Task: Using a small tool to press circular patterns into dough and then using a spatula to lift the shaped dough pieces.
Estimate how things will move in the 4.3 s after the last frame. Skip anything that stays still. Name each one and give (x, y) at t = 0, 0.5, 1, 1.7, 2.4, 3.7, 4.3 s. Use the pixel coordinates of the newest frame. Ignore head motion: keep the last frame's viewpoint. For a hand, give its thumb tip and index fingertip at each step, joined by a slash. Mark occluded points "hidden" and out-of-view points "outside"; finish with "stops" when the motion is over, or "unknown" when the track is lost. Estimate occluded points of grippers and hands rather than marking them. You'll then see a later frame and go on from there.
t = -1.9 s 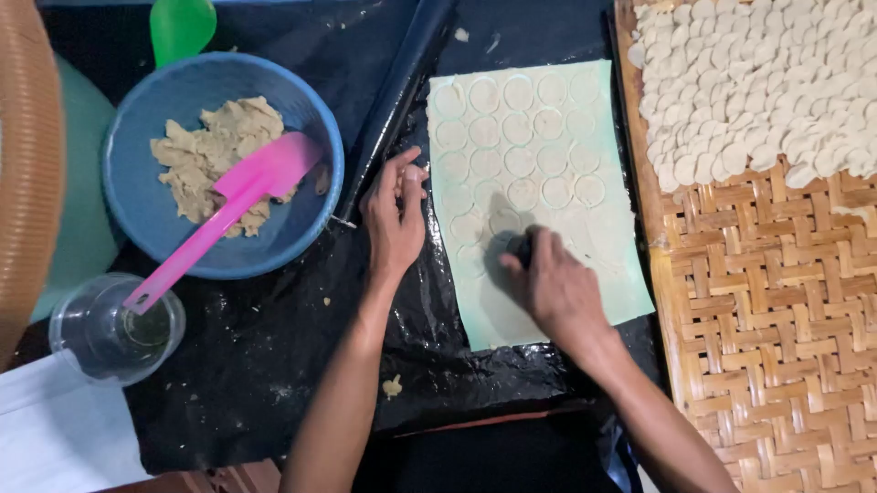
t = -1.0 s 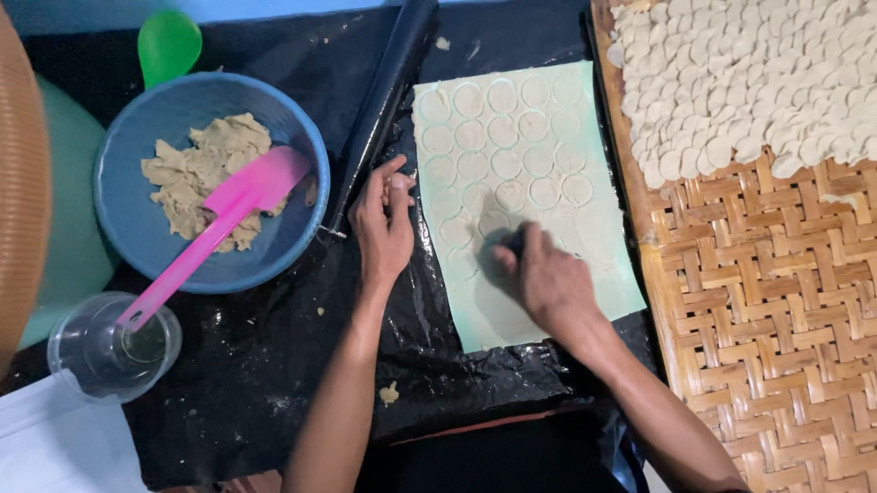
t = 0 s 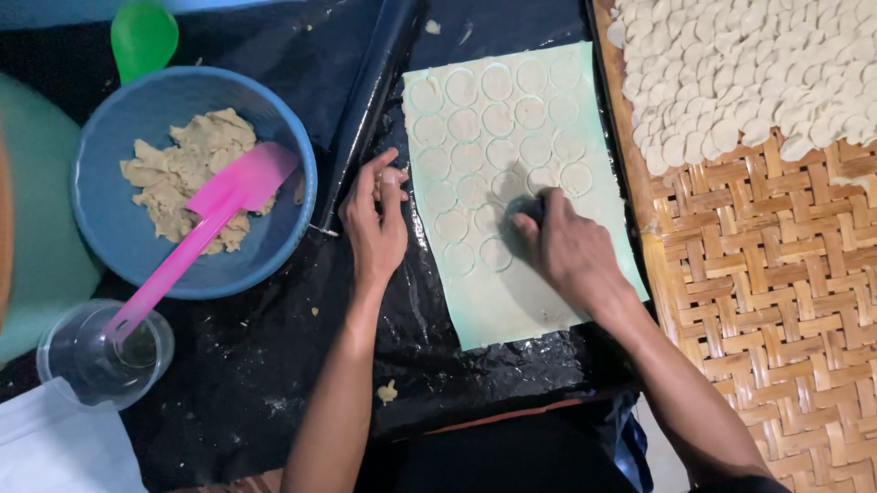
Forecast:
small dark round cutter: (532, 211) (526, 251) (525, 253) (556, 215) (552, 217) (562, 252) (589, 213)
right hand: (517, 215)/(545, 205) (508, 257)/(550, 238) (512, 267)/(544, 249) (539, 224)/(573, 209) (536, 221)/(573, 212) (550, 260)/(581, 252) (575, 214)/(612, 217)

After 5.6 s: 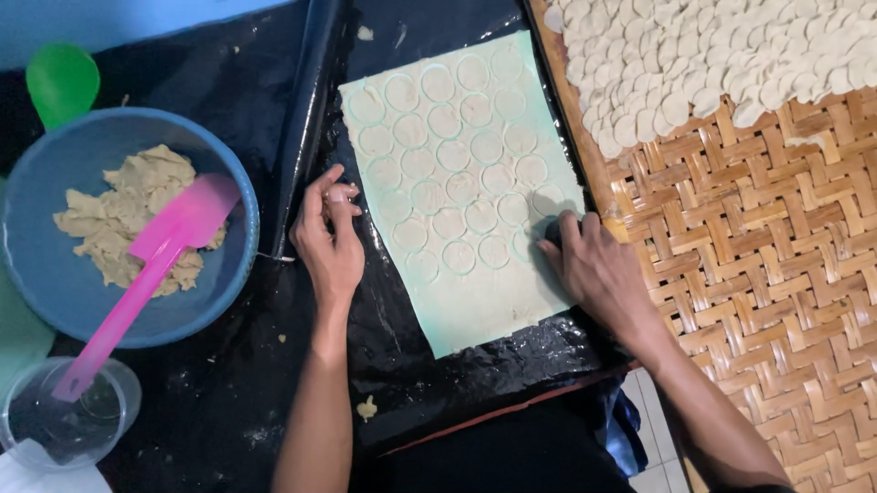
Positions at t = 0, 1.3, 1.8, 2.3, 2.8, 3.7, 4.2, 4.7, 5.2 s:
small dark round cutter: (554, 233) (507, 300) (412, 248) (414, 247) (431, 276) (449, 245) (444, 247) (473, 275) (465, 280)
right hand: (541, 242)/(570, 225) (499, 310)/(513, 280) (400, 268)/(422, 232) (401, 259)/(427, 225) (417, 294)/(443, 258) (436, 260)/(460, 227) (432, 263)/(454, 230) (457, 284)/(487, 253) (456, 295)/(474, 261)

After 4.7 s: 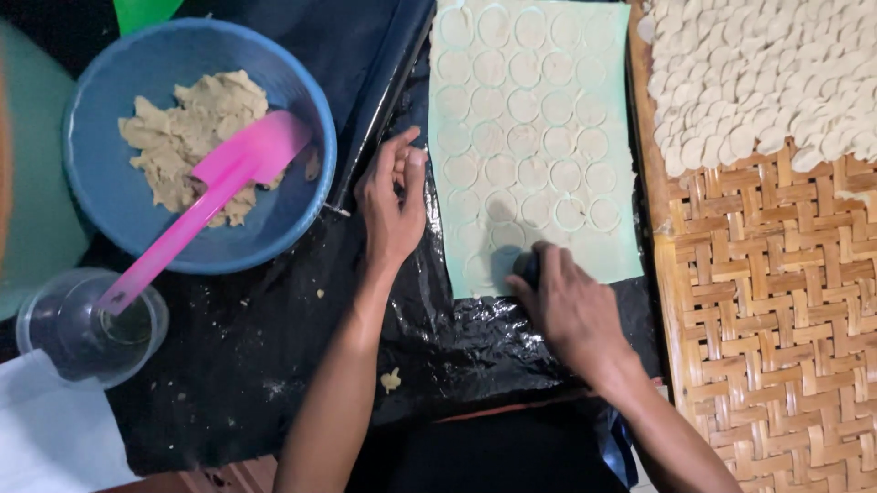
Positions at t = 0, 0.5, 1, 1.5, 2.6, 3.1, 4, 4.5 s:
small dark round cutter: (528, 268) (513, 272) (554, 252) (537, 237) (549, 277) (602, 269) (578, 244) (618, 269)
right hand: (512, 273)/(545, 250) (502, 285)/(527, 255) (533, 259)/(567, 244) (524, 243)/(560, 232) (538, 284)/(573, 270) (585, 272)/(617, 262) (565, 244)/(603, 241) (605, 273)/(638, 262)

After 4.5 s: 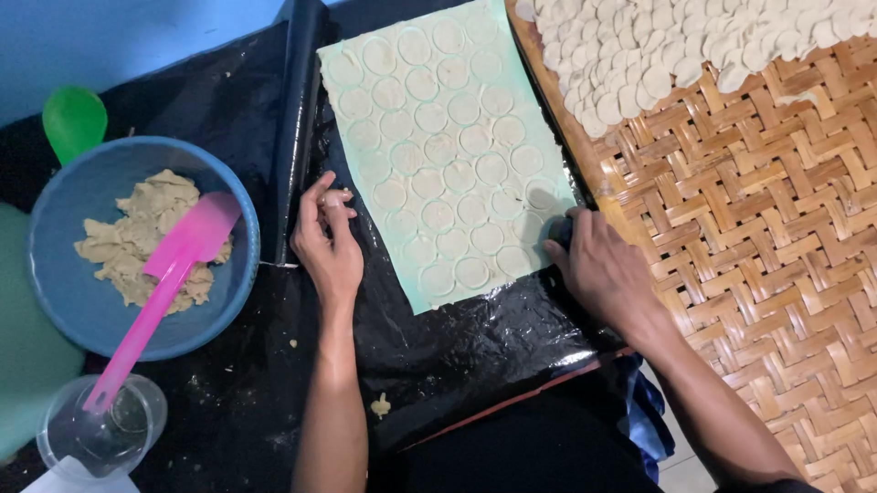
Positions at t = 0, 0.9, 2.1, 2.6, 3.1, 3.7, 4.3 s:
small dark round cutter: (560, 233) (588, 248) (463, 37) hidden hidden hidden hidden
green sheet with rolled dough: (448, 156) (448, 154) (457, 220) (468, 208) (448, 211) (544, 178) (573, 195)
pink spatula: (173, 281) (173, 281) (173, 281) (173, 281) (194, 252) (660, 183) (598, 217)
left hand: (332, 195)/(332, 173) (356, 160)/(338, 164) (359, 258)/(372, 246) (372, 255)/(383, 243) (372, 267)/(364, 255) (428, 169)/(446, 161) (459, 163)/(485, 138)
right hand: (547, 242)/(578, 220) (574, 246)/(603, 230) (458, 55)/(474, 8) (199, 260)/(145, 211) (177, 281)/(190, 259) (678, 235)/(686, 205) (619, 264)/(618, 231)

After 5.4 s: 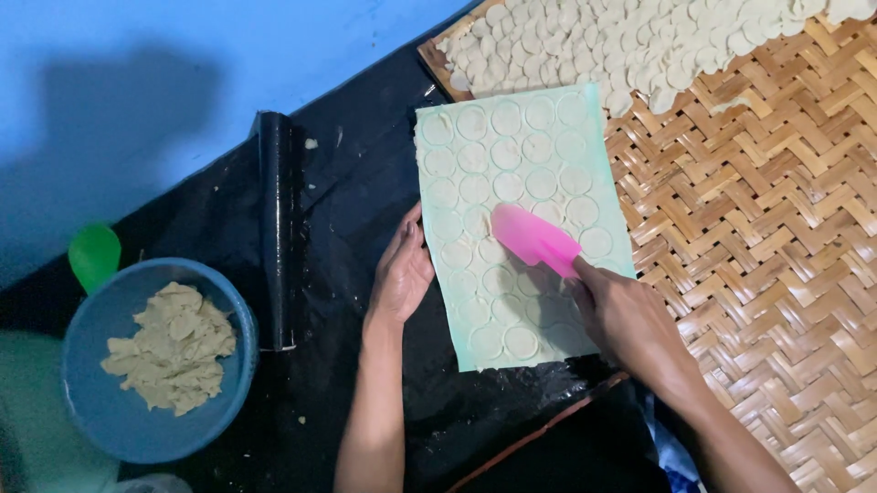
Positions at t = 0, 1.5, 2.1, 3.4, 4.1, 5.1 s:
pink spatula: (558, 255) (536, 238) (586, 213) (588, 222) (579, 221) (560, 221)
round dough piece: (477, 222) (471, 208) (543, 163) (536, 164) hidden hidden
right hand: (577, 288)/(574, 263) (553, 265)/(542, 264) (601, 245)/(593, 242) (604, 255)/(604, 236) (606, 256)/(597, 230) (595, 251)/(580, 239)

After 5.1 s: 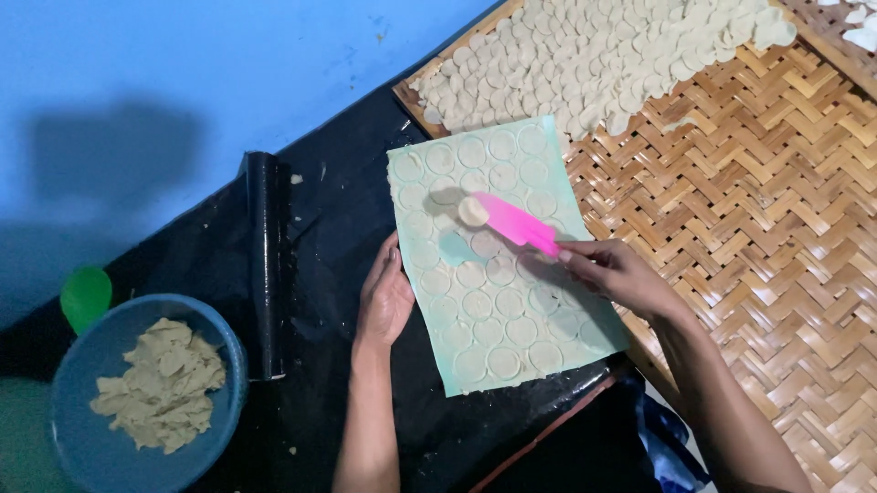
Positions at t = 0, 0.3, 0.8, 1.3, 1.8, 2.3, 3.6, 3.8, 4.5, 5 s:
pink spatula: (533, 236) (644, 178) (660, 161) (591, 225) (589, 232) (579, 234) (694, 154) (702, 145) (625, 232) (603, 234)
round dough piece: (473, 211) (608, 131) (612, 124) stops
round dough piece: hidden (512, 210) (512, 210) (512, 210) (512, 210) (515, 212) (650, 106) (637, 111) stops
right hand: (567, 262)/(553, 251) (648, 202)/(655, 192) (663, 187)/(669, 176) (607, 256)/(610, 239) (603, 260)/(604, 247) (595, 264)/(595, 246) (695, 180)/(703, 167) (707, 183)/(715, 157) (638, 262)/(643, 246) (624, 263)/(621, 249)

